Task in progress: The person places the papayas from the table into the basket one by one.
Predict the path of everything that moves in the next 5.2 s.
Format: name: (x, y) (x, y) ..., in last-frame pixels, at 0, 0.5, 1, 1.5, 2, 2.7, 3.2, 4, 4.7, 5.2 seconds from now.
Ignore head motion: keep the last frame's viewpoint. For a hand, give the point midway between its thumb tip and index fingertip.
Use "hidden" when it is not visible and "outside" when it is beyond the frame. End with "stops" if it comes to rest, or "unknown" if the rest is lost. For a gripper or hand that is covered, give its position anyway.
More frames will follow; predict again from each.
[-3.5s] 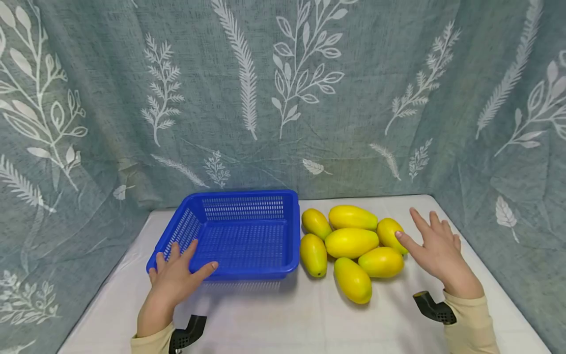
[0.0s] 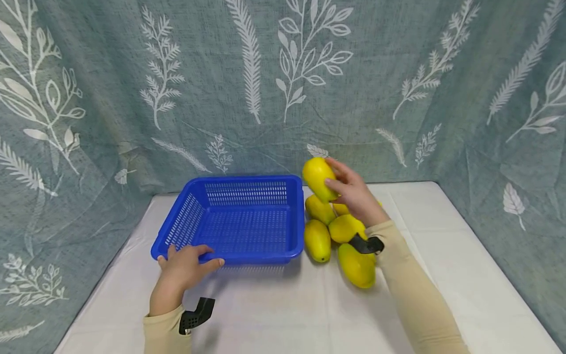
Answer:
yellow papaya: (320, 179) (254, 230) (251, 236) (255, 240) stops
yellow papaya: (385, 248) (385, 248) (385, 248) (385, 248) (385, 248) (385, 248) (387, 247) (392, 242) (342, 170) (265, 193)
right hand: (314, 171) (241, 218) (242, 219) (353, 183) (422, 204) (390, 224) (379, 231) (382, 228) (343, 160) (262, 181)

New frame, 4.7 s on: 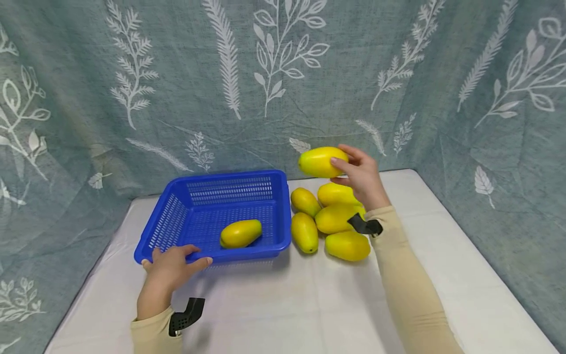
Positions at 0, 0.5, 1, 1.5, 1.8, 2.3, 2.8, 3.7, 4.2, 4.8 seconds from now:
yellow papaya: (323, 162) (246, 189) (240, 212) (237, 212) (240, 206) (230, 208) stops
right hand: (324, 153) (245, 178) (238, 200) (241, 208) (244, 199) (323, 154) (361, 166) (345, 187) (341, 188) (340, 187)

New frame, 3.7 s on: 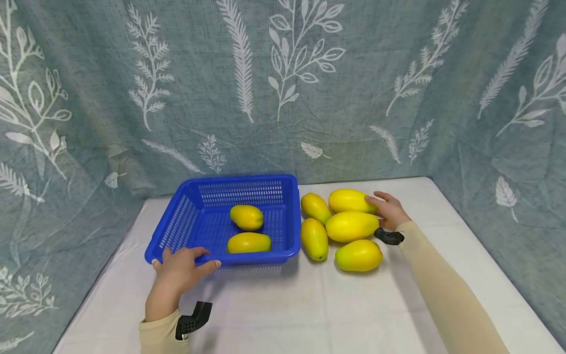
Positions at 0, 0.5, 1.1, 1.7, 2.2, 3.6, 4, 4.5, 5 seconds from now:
long yellow papaya: (353, 202) (351, 201) (350, 200) (352, 185) (303, 175) (240, 220) stops
right hand: (357, 193) (353, 194) (352, 192) (355, 179) (310, 166) (250, 210) (249, 209) (302, 174) (363, 188)

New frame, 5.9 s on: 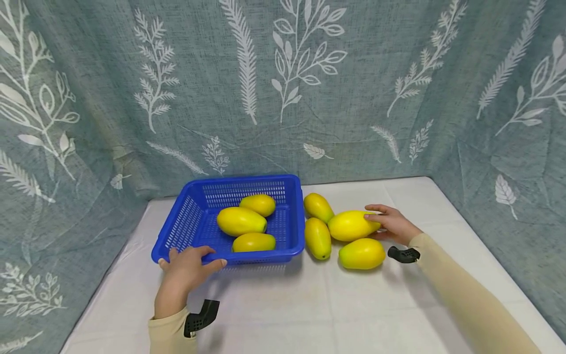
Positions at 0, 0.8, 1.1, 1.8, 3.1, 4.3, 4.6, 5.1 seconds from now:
long yellow papaya: (355, 225) (355, 227) (357, 218) (271, 198) (252, 219) (258, 221) stops
right hand: (350, 211) (350, 213) (351, 204) (276, 184) (255, 201) (362, 212) (359, 229) (350, 236)

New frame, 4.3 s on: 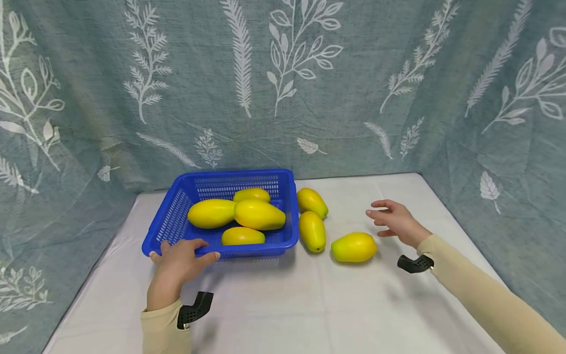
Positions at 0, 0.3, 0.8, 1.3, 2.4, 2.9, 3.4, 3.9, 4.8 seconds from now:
yellow papaya with green tip: (354, 247) (354, 247) (354, 247) (354, 247) (264, 209) (259, 224) (268, 230) (274, 230) (274, 230)
right hand: (354, 207) (351, 224) (342, 230) (342, 233) (257, 195) (248, 212) (253, 207) (261, 195) (334, 190)

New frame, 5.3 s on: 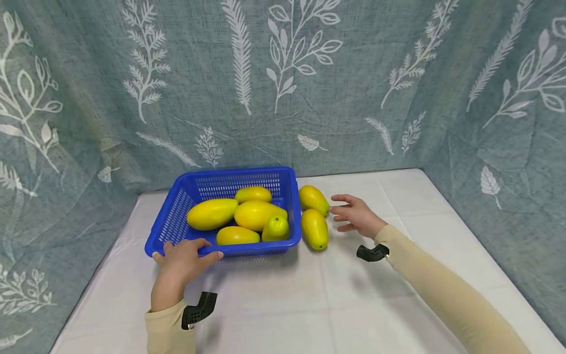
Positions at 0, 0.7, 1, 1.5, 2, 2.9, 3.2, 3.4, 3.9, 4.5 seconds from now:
yellow papaya: (315, 229) (315, 229) (316, 229) (317, 226) (306, 177) (268, 191) (268, 191) (269, 191) (276, 192) (276, 192)
right hand: (318, 203) (304, 214) (304, 215) (306, 211) (298, 166) (259, 177) (259, 180) (260, 179) (284, 170) (333, 166)

